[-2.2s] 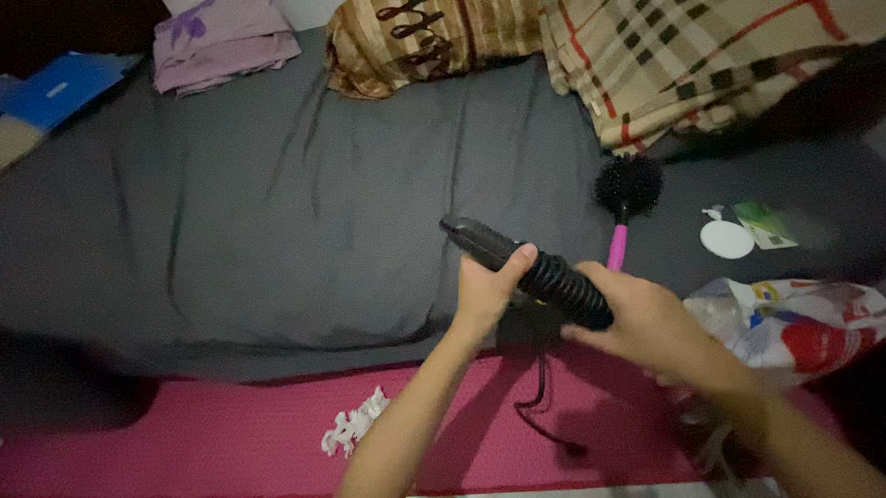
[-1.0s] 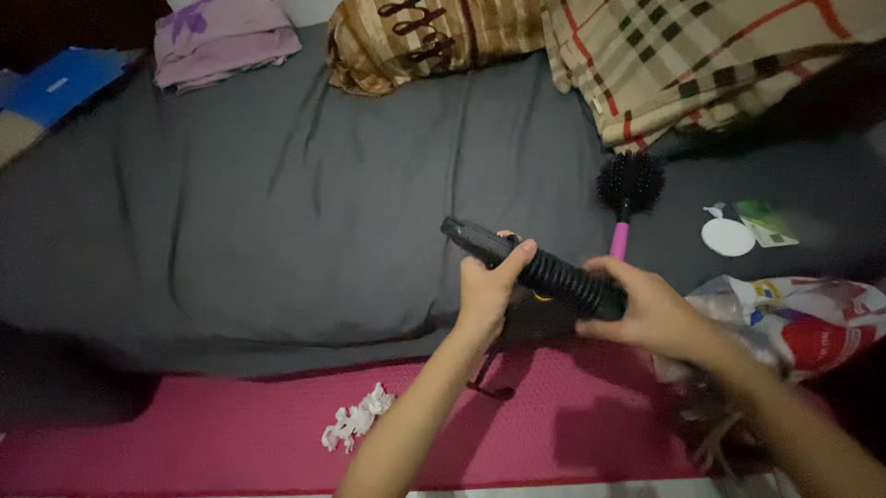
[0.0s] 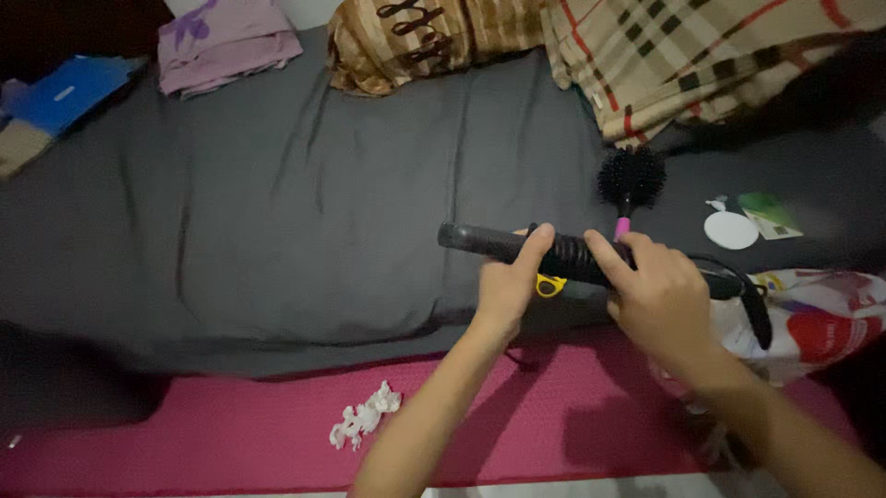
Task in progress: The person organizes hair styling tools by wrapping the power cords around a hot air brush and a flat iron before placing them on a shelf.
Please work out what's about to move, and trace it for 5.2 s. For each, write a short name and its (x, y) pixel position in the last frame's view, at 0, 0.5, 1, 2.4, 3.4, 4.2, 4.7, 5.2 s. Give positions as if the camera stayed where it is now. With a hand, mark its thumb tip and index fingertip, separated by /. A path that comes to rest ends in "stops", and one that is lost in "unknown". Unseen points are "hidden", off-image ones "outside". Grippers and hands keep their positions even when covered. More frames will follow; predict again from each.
black hot styling brush with cord: (581, 259) (597, 278) (585, 318) (590, 293) (586, 294) (582, 290) (593, 306) (582, 285)
left hand: (543, 236)/(548, 244) (548, 258)/(543, 255) (548, 276)/(551, 263) (541, 251)/(546, 254) (537, 253)/(530, 248) (547, 269)/(548, 254) (561, 300)/(550, 263) (531, 251)/(532, 249)
right hand: (616, 286)/(590, 234) (607, 309)/(612, 253) (581, 360)/(579, 300) (604, 331)/(598, 271) (581, 338)/(577, 276) (574, 330)/(584, 274) (584, 349)/(568, 298) (588, 324)/(591, 261)

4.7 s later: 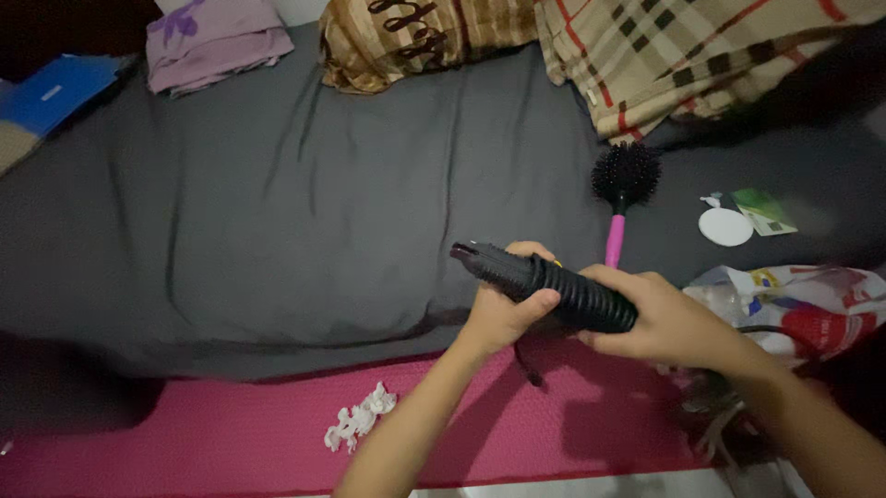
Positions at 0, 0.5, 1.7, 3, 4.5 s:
black hot styling brush with cord: (588, 302) (577, 281) (576, 306) (590, 306) (544, 279)
left hand: (556, 296)/(544, 258) (525, 247)/(526, 245) (535, 262)/(543, 241) (540, 280)/(555, 260) (481, 208)/(482, 240)
right hand: (580, 345)/(563, 294) (584, 319)/(585, 256) (575, 357)/(549, 309) (572, 348)/(565, 301) (561, 317)/(553, 305)

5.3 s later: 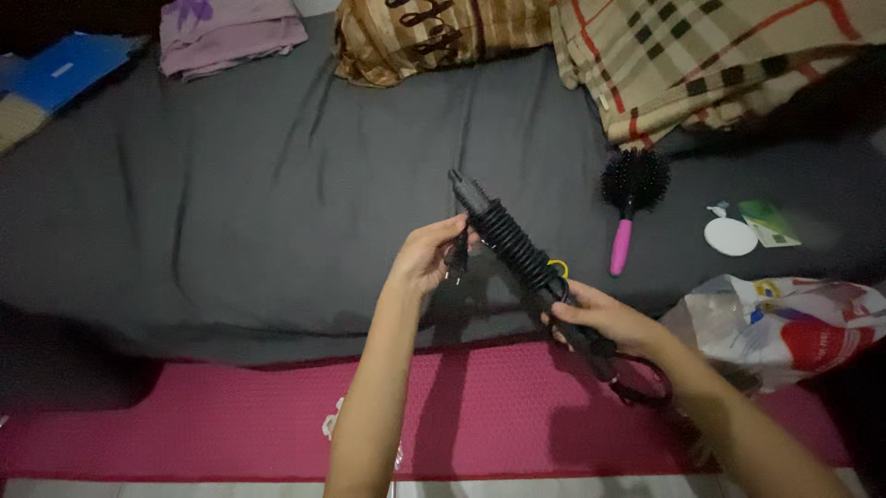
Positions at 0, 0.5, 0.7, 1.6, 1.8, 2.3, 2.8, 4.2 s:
black hot styling brush with cord: (534, 271) (525, 267) (500, 279) (867, 304) outside outside outside outside
left hand: (458, 221)/(470, 218) (445, 206)/(465, 205) (417, 202)/(449, 202) (762, 203)/(779, 209) outside outside outside outside
right hand: (553, 307)/(543, 300) (556, 309)/(549, 260) (530, 330)/(534, 281) outside/(860, 355) outside outside outside outside

